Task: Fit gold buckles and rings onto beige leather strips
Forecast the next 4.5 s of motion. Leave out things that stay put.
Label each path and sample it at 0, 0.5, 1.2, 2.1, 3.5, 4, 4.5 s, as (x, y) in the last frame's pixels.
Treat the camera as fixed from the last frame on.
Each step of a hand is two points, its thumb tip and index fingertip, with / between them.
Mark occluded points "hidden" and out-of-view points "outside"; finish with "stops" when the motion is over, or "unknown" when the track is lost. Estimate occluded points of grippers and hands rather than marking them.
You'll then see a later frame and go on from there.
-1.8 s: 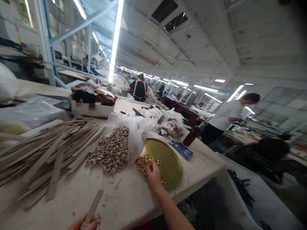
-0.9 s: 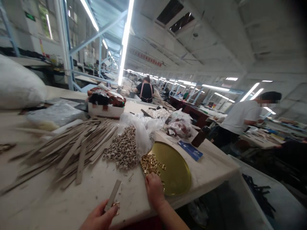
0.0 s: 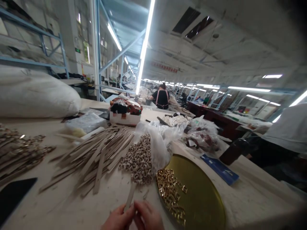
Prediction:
beige leather strip: (129, 201) (118, 223) (126, 209) (132, 224) (133, 224) (130, 219) (122, 207)
gold buckle: (137, 212) (133, 213) (134, 210) (131, 221) (128, 226) (124, 220) (120, 208)
left hand: (139, 202)/(135, 214) (133, 214)/(131, 216) (129, 217)/(128, 221) (131, 229)/outside outside (133, 225)/(132, 221) (130, 205)/(131, 204)
right hand: (137, 210)/(133, 202) (136, 212)/(135, 208) (132, 215)/(132, 223) (133, 223)/(132, 223) (132, 225)/outside (141, 209)/(138, 214) (144, 187)/(143, 190)

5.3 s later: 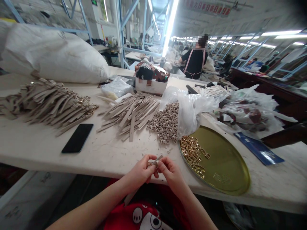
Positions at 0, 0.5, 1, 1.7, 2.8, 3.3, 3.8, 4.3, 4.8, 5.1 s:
beige leather strip: (149, 166) (153, 162) (151, 161) (151, 170) (151, 172) (150, 178) (151, 179) (143, 160) (145, 156) (140, 157)
gold buckle: hidden hidden hidden (157, 172) (164, 168) (163, 177) (164, 178) (161, 165) (159, 154) (161, 155)
small beige ring: (157, 163) (161, 159) (156, 161) (154, 170) (155, 172) (152, 178) (153, 178) (152, 158) (156, 154) (157, 154)
beige leather strip: (132, 126) (132, 126) (132, 126) (132, 126) (132, 126) (132, 126) (132, 126) (132, 126) (140, 126) (160, 186)
left hand: (158, 165)/(158, 161) (155, 161)/(153, 168) (156, 162)/(157, 159) (153, 167)/(151, 167) (154, 174)/(153, 174) (154, 178)/(154, 179) (155, 180)/(153, 180) (145, 146)/(144, 147) (139, 141)/(141, 134) (148, 167)/(150, 167)
right hand: (158, 162)/(159, 167) (164, 157)/(163, 161) (159, 157)/(158, 157) (158, 167)/(154, 170) (157, 165)/(160, 165) (156, 176)/(155, 178) (156, 175)/(155, 178) (154, 154)/(152, 157) (162, 150)/(158, 150) (155, 163)/(151, 169)

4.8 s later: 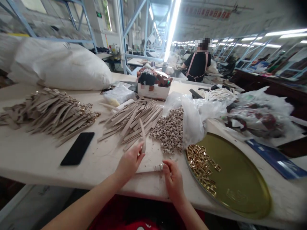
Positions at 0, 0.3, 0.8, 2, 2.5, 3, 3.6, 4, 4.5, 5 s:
beige leather strip: (149, 169) (142, 173) stops
beige leather strip: (143, 136) (167, 211) (156, 181) (160, 183) (159, 182) (162, 181) (165, 182) (162, 185) (154, 180) (159, 170)
small beige ring: hidden hidden (174, 160) (173, 180) (171, 179) (167, 181) hidden hidden hidden hidden
gold buckle: hidden hidden hidden hidden hidden hidden hidden hidden (191, 149) (171, 166)
left hand: (142, 153)/(144, 145) (152, 186)/(155, 186) (166, 181)/(167, 181) (158, 185)/(159, 188) (158, 185)/(155, 194) (159, 182)/(156, 190) (163, 184)/(164, 186) (164, 190)/(165, 177) (164, 172)/(161, 178) (165, 170)/(162, 178)
right hand: (167, 165)/(163, 163) (161, 183)/(155, 188) (176, 162)/(173, 160) (175, 178)/(168, 182) (172, 178)/(170, 185) (165, 179)/(164, 180) (168, 179)/(163, 180) (168, 185)/(164, 187) (191, 153)/(191, 155) (171, 167)/(170, 167)

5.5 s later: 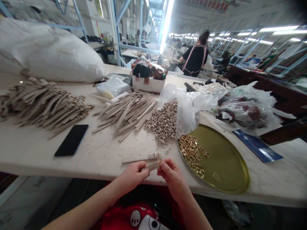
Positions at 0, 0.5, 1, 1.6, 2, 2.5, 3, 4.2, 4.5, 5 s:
beige leather strip: (149, 168) (145, 168) (142, 163) (141, 164) (144, 167) (145, 165) (146, 162) (152, 171) (152, 169) (152, 172)
gold buckle: (160, 162) (155, 168) (153, 160) (149, 164) (150, 168) (152, 168) (158, 161) (150, 173) (149, 170) (151, 174)
left hand: (149, 171)/(146, 176) (146, 171)/(143, 177) (145, 164)/(142, 171) (143, 165)/(141, 173) (148, 170)/(145, 174) (149, 171)/(150, 173) (149, 165)/(147, 172) (150, 173)/(147, 179) (150, 171)/(147, 178) (151, 175)/(147, 181)
right hand: (162, 163)/(162, 166) (156, 169)/(158, 167) (155, 164)/(154, 161) (150, 166)/(150, 166) (150, 171)/(148, 171) (151, 175)/(147, 167) (159, 160)/(157, 157) (154, 170)/(152, 172) (150, 174)/(149, 169) (152, 177)/(154, 170)

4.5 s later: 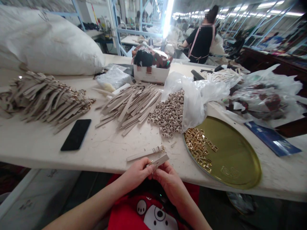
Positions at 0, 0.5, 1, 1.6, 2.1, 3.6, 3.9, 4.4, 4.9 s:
beige leather strip: (156, 164) (156, 167) (159, 173) (155, 159) (151, 156) (154, 156) (154, 161) (152, 167) (150, 176)
gold buckle: (153, 165) (155, 169) (154, 171) hidden hidden hidden (156, 161) (157, 170) (165, 170)
small beige ring: hidden hidden hidden hidden (173, 140) (162, 151) (160, 157) (157, 165) (154, 174)
left hand: (155, 166)/(152, 172) (156, 170)/(152, 176) (157, 176)/(151, 181) (160, 160)/(157, 165) (158, 157)/(154, 162) (157, 158)/(158, 161) (154, 163)/(157, 155) (155, 168)/(153, 163) (155, 183)/(153, 176)
right hand: (154, 169)/(154, 164) (157, 173)/(158, 165) (158, 174)/(160, 177) (180, 147)/(179, 148) (172, 140)/(171, 141) (167, 153)/(163, 153) (161, 156)/(160, 159) (159, 166)/(155, 169) (159, 169)/(163, 170)

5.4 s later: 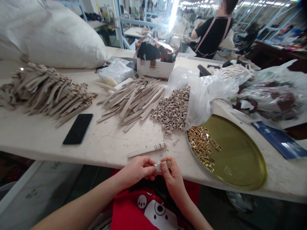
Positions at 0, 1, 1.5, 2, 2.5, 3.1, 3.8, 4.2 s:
beige leather strip: (155, 168) (156, 179) (156, 176) (156, 172) (156, 175) (157, 176) (155, 169) (146, 176)
gold buckle: (169, 165) (169, 177) (168, 174) (168, 169) (168, 175) (170, 174) (168, 165) (167, 172)
small beige ring: (158, 168) (158, 178) (158, 175) (159, 171) (158, 173) (160, 174) (159, 167) (157, 171)
left hand: (158, 169)/(157, 170) (162, 183)/(155, 190) (160, 179)/(153, 188) (160, 174)/(152, 183) (161, 177)/(153, 190) (161, 181)/(156, 189) (159, 166)/(157, 177) (158, 173)/(156, 180)
right hand: (162, 163)/(162, 164) (164, 175)/(163, 174) (162, 173)/(162, 172) (163, 168)/(162, 169) (162, 173)/(161, 173) (165, 172)/(162, 172) (163, 165)/(161, 164) (161, 175)/(159, 172)

